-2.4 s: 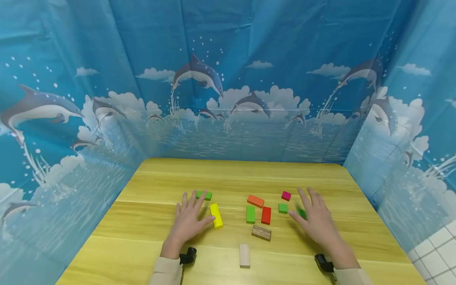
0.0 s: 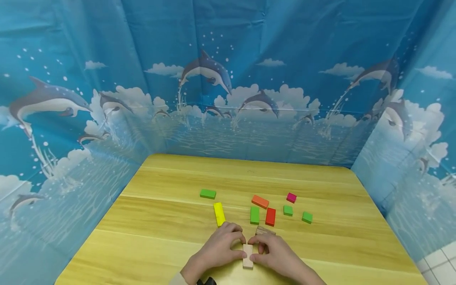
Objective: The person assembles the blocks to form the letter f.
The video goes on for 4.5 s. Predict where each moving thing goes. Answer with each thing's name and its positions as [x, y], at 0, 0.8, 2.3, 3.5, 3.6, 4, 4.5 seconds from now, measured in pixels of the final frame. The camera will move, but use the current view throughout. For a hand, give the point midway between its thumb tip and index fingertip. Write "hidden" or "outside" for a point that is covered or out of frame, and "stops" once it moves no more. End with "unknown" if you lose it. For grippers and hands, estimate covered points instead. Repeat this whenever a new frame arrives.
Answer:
pale wooden block: [248, 256] [248, 257] [248, 245] stops
left hand: [253, 250] [255, 246] [255, 237] [228, 212] [228, 213] [228, 213] [233, 213]

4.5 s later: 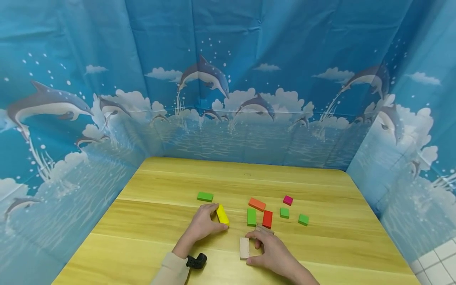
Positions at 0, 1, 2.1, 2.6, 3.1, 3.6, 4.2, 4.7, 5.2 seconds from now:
yellow block: [222, 215] [242, 221] stops
left hand: [230, 215] [251, 220] [253, 221] [253, 221] [248, 212] [231, 198] [218, 193] [217, 195] [218, 197]

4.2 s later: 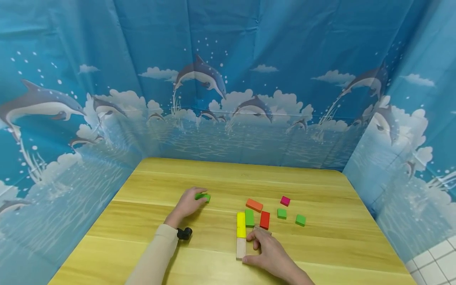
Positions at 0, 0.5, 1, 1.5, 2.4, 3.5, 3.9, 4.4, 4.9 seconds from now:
long green block: [203, 197] [203, 197] [203, 198] [207, 205] [220, 202] [240, 203] stops
left hand: [215, 194] [214, 196] [215, 198] [217, 200] [229, 198] [248, 199] [249, 202] [249, 202] [248, 206]

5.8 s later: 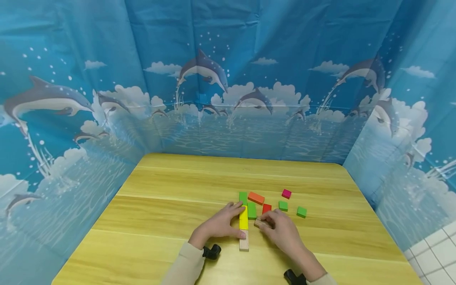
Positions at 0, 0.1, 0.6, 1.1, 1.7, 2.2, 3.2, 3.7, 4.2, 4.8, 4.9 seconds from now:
brown wood-grain block: [264, 224] [264, 224] [264, 224] [265, 225] [266, 218] [263, 210] [246, 193] [237, 190] [232, 193] stops
right hand: [267, 223] [267, 223] [270, 227] [273, 228] [274, 221] [270, 212] [254, 194] [244, 191] [239, 193] stops

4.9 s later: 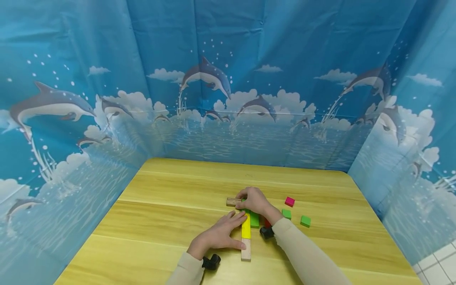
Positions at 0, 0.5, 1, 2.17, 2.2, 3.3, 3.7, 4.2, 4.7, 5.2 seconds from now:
long green block: [254, 220] [254, 220] [254, 220] [256, 216] [256, 216] [258, 212] [258, 211] [257, 208] [257, 205] [257, 203]
orange block: [257, 204] [257, 204] [257, 204] [257, 204] [257, 204] [257, 204] [257, 201] [256, 199] [255, 195] [255, 194]
right hand: [242, 202] [246, 196] [256, 203] [257, 217] [257, 217] [266, 212] [266, 212] [262, 210] [263, 206] [262, 205]

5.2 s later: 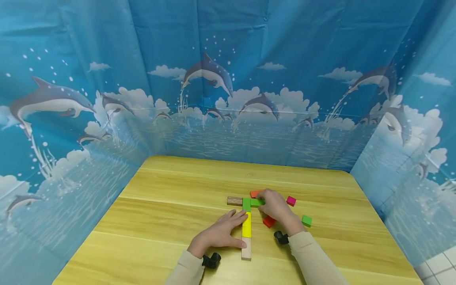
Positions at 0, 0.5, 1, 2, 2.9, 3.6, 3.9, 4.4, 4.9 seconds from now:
right hand: [264, 204] [264, 199] [266, 189] [267, 192] [272, 188] [267, 183] [266, 182] [262, 183] [256, 185]

